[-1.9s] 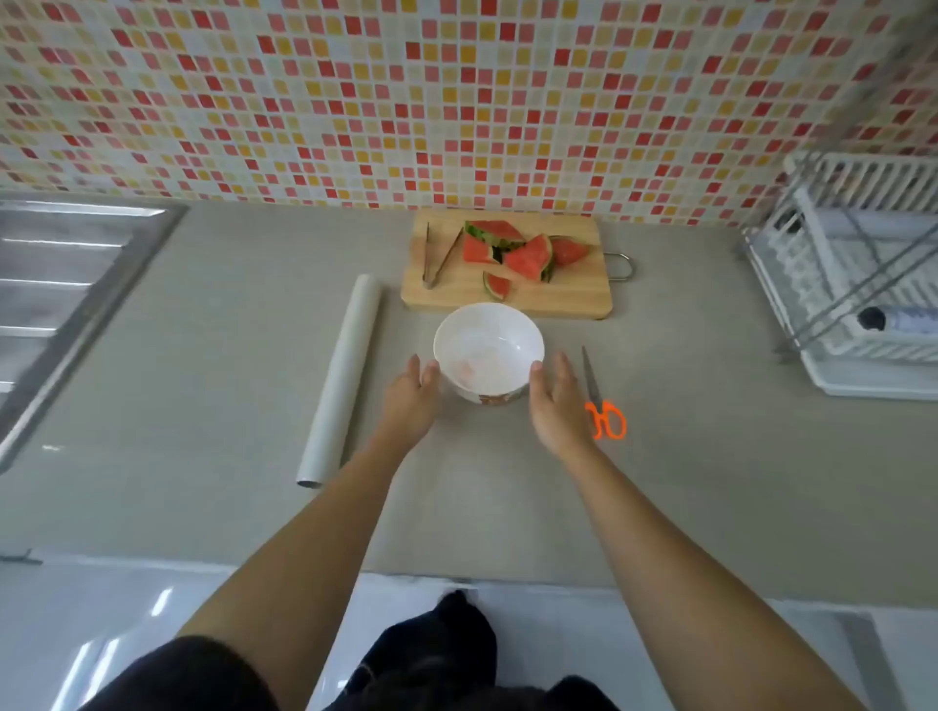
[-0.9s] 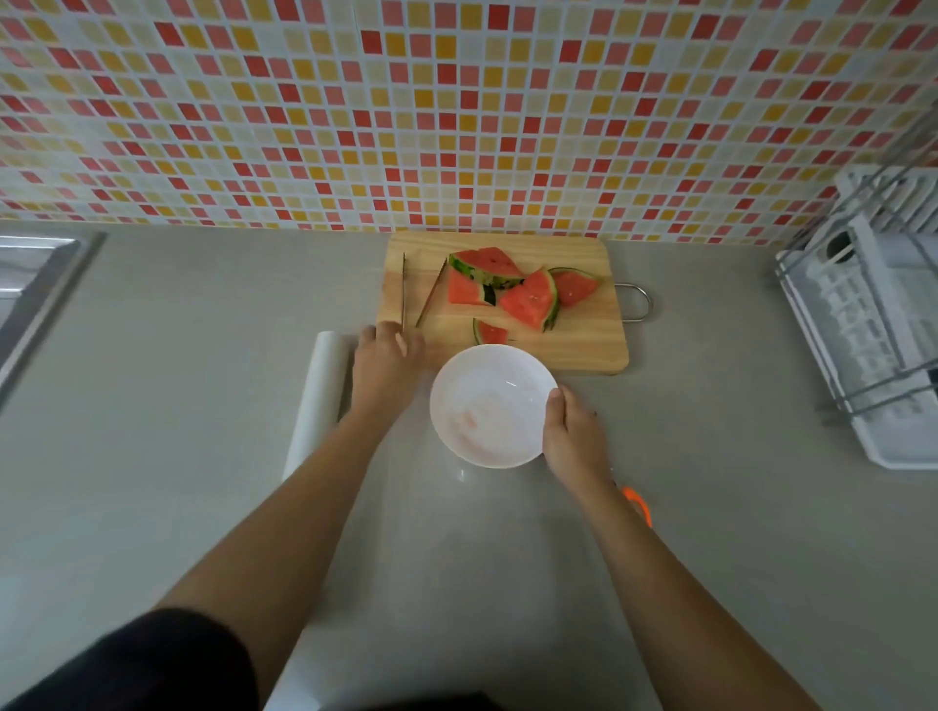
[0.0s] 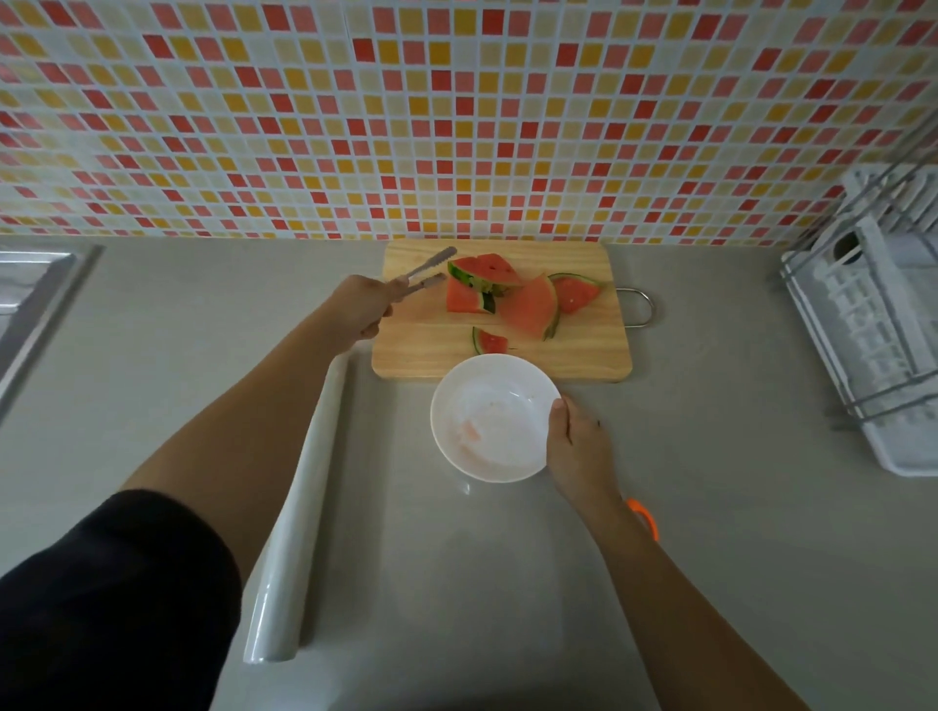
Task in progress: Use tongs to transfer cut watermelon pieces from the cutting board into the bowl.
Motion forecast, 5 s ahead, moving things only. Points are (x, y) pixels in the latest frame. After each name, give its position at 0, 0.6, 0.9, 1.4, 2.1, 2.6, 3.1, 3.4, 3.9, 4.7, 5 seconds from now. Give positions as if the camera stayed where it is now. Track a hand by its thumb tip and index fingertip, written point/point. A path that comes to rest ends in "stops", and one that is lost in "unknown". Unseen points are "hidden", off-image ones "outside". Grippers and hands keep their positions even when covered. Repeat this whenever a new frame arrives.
metal tongs: (416, 276) (454, 277) (440, 269) (445, 397) (481, 316) (486, 317) (482, 312) (446, 333) (433, 436) (425, 434) (434, 430)
large seeded watermelon slice: (485, 271) (496, 266) (489, 255) (497, 425) stops
triangular watermelon slice: (531, 305) (531, 305) (531, 305) (531, 305) (531, 305) (531, 305) (530, 298) (492, 329) (490, 428) (477, 427) (478, 425)
left hand: (407, 277)/(403, 306) (441, 285)/(438, 297) (422, 279)/(424, 290) (424, 382)/(415, 395) (463, 313)/(455, 332) (464, 318)/(462, 332) (460, 316)/(457, 329) (412, 335)/(410, 354) (405, 436)/(416, 438) (401, 421)/(401, 436) (416, 420)/(417, 434)

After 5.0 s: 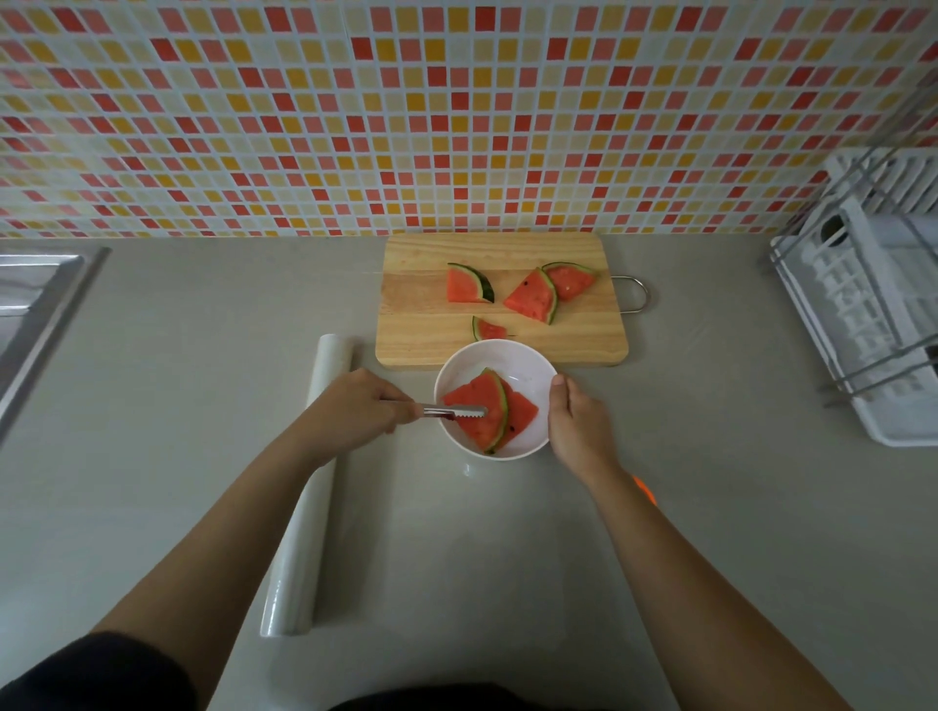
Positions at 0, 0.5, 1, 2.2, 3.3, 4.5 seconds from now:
metal tongs: (438, 410) (453, 412) (478, 306) (519, 299) (489, 294) (470, 309)
triangular watermelon slice: (481, 408) (503, 408) (511, 400) stops
watermelon wedge with a seed: (532, 296) (532, 296) (532, 296) (574, 297) (551, 289) (515, 305)
left hand: (421, 401)/(422, 416) (451, 397)/(390, 419) (473, 305)/(469, 301) (506, 294)/(497, 304) (469, 296)/(463, 303) (456, 313)/(450, 324)

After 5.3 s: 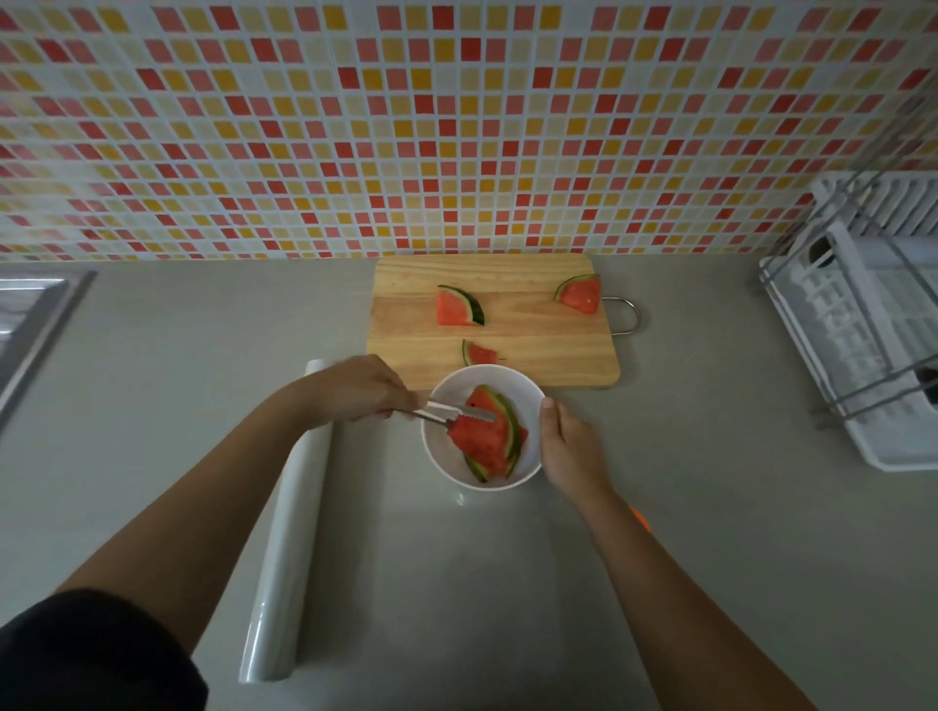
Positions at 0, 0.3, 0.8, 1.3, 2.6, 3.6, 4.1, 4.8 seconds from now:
metal tongs: (443, 412) (410, 360) (463, 292) (454, 297) (442, 384) (521, 290) (535, 287) (443, 343)
watermelon piece with dark rind: (459, 306) (459, 306) (459, 306) (463, 309) (492, 391) (446, 417) stops
medium watermelon wedge: (579, 293) (579, 293) (579, 293) (579, 293) (579, 293) (579, 293) (577, 289) (504, 343)
left hand: (431, 398)/(413, 422) (388, 334)/(374, 352) (454, 287)/(434, 311) (458, 291)/(427, 273) (437, 391)/(445, 377) (520, 300)/(508, 274) (527, 297)/(522, 275) (430, 350)/(441, 323)

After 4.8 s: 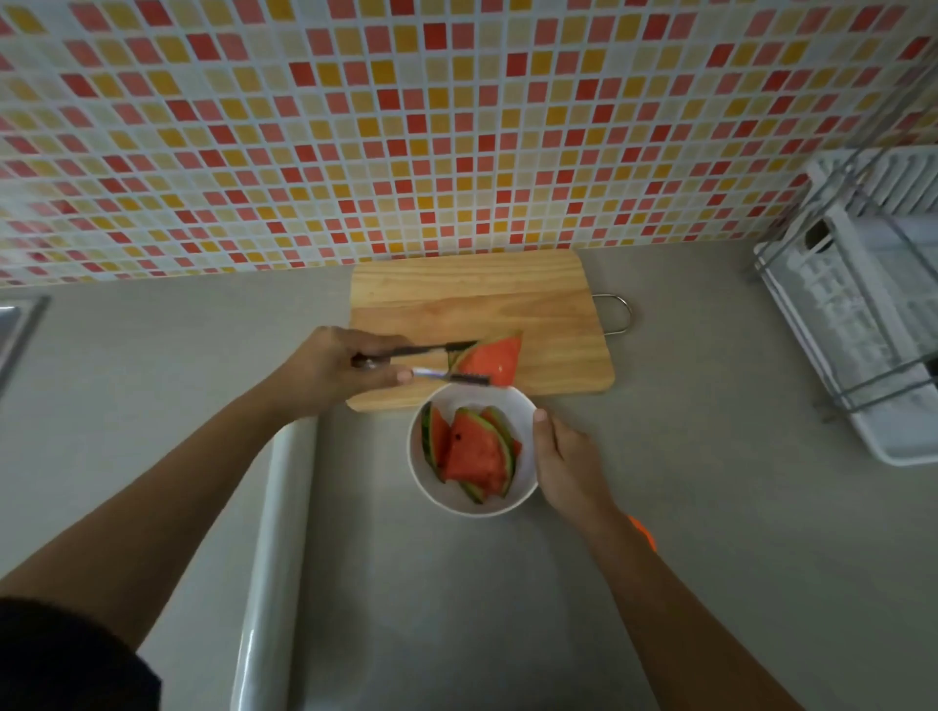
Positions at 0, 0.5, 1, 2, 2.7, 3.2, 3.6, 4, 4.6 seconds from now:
metal tongs: (425, 362) (403, 423) (409, 347) (411, 345) (399, 490) (446, 496) (383, 449) (412, 451) (393, 327)
watermelon piece with dark rind: (434, 440) (434, 440) (434, 440) (434, 440) (434, 440) (434, 440) (434, 440) (446, 440) (452, 450)
medium watermelon wedge: (491, 359) (493, 433) stops
small watermelon piece: (466, 364) (466, 364) (466, 364) (479, 333) (481, 479) (484, 469) (481, 488) stops
left hand: (411, 371)/(422, 340) (391, 429)/(390, 382) (403, 358)/(404, 325) (398, 358)/(401, 332) (372, 492)/(385, 455) (427, 494)/(434, 471) (372, 457)/(368, 441) (403, 455)/(396, 441) (393, 342)/(378, 345)

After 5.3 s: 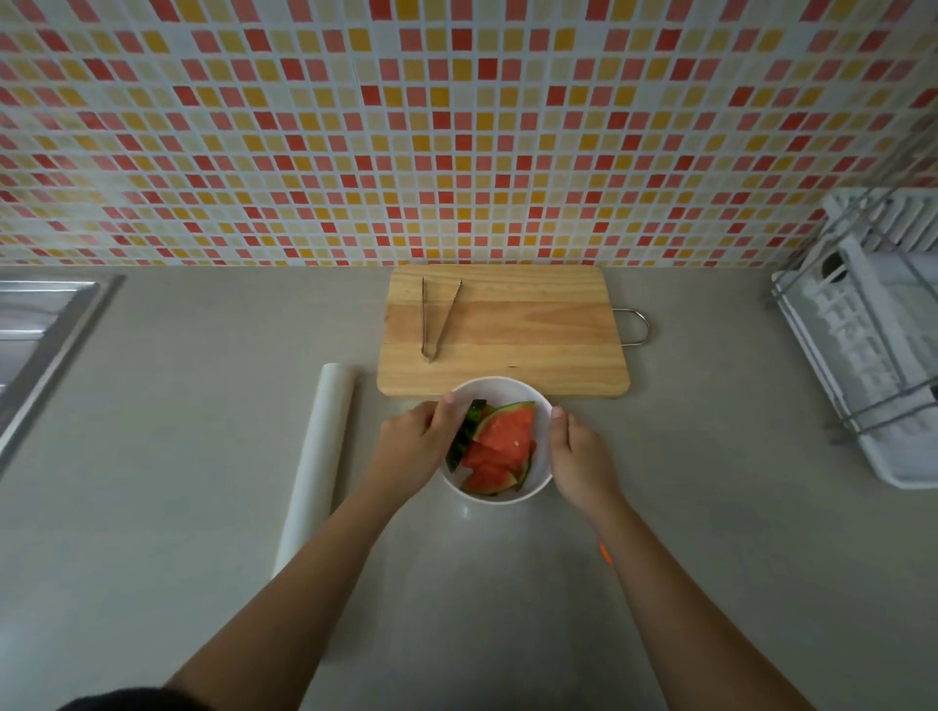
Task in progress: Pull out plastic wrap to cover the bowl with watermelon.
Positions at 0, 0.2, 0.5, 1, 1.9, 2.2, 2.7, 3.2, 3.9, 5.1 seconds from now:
white bowl: (495, 440) (495, 482) (492, 493) (499, 497) stops
roll of plastic wrap: (314, 476) (314, 476) (314, 476) (321, 504) (478, 396) (465, 419) (458, 387) (470, 324) (461, 274) (448, 165)
left hand: (449, 394)/(445, 443) (444, 435)/(443, 484) (380, 443)/(387, 446) (325, 463)/(314, 496) (485, 371)/(465, 323) (472, 388)/(478, 347) (451, 369)/(477, 333) (456, 306)/(487, 276) (430, 237)/(447, 196) (436, 133)/(432, 90)
right hand: (556, 411)/(545, 444) (557, 442)/(543, 472) (558, 452)/(543, 475) (561, 448)/(556, 433) (540, 176)/(536, 181) (571, 168)/(560, 180) (540, 279)/(536, 281) (519, 346)/(527, 346) (500, 389)/(520, 374) (502, 439)/(515, 429)

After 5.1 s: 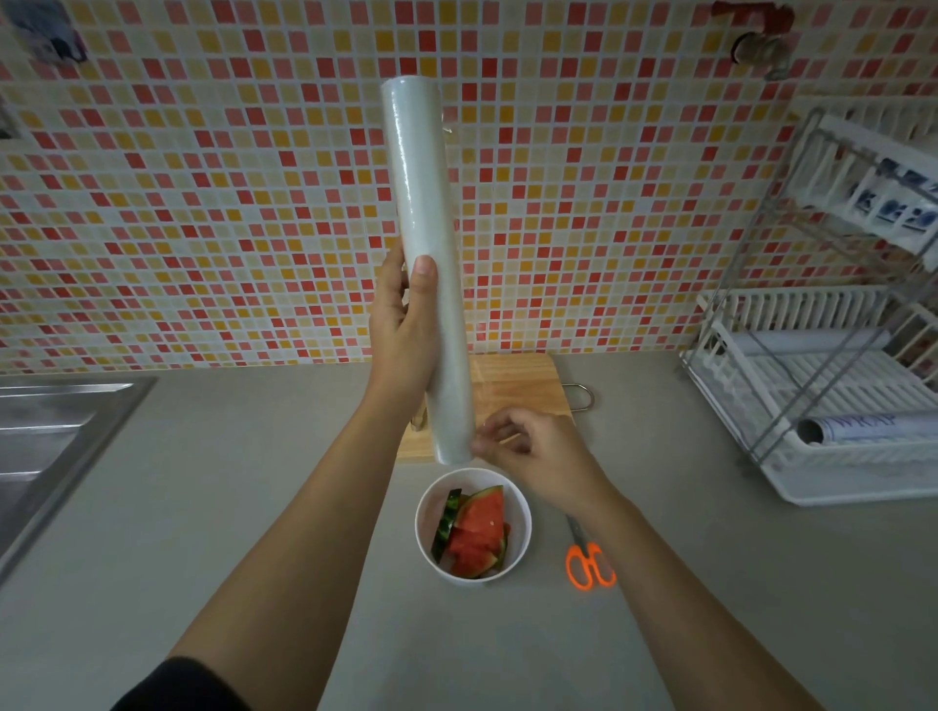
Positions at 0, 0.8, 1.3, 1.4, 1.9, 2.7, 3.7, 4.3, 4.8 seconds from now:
roll of plastic wrap: (431, 276) (476, 380) (478, 415) (474, 409) (486, 416) (479, 409) (480, 493) (447, 512) (412, 526)
left hand: (425, 260)/(422, 240) (466, 340)/(481, 331) (460, 368)/(487, 367) (455, 363)/(480, 364) (472, 372)/(501, 371) (490, 382)/(479, 383) (486, 451)/(482, 473) (450, 473)/(461, 491) (431, 499)/(411, 500)
right hand: (470, 439)/(479, 434) (528, 334)/(500, 366) (512, 366)/(498, 397) (503, 366)/(499, 406) (527, 314)/(498, 348) (526, 365)/(505, 396) (560, 449)/(550, 469) (544, 485)/(534, 500) (536, 488)/(518, 501)

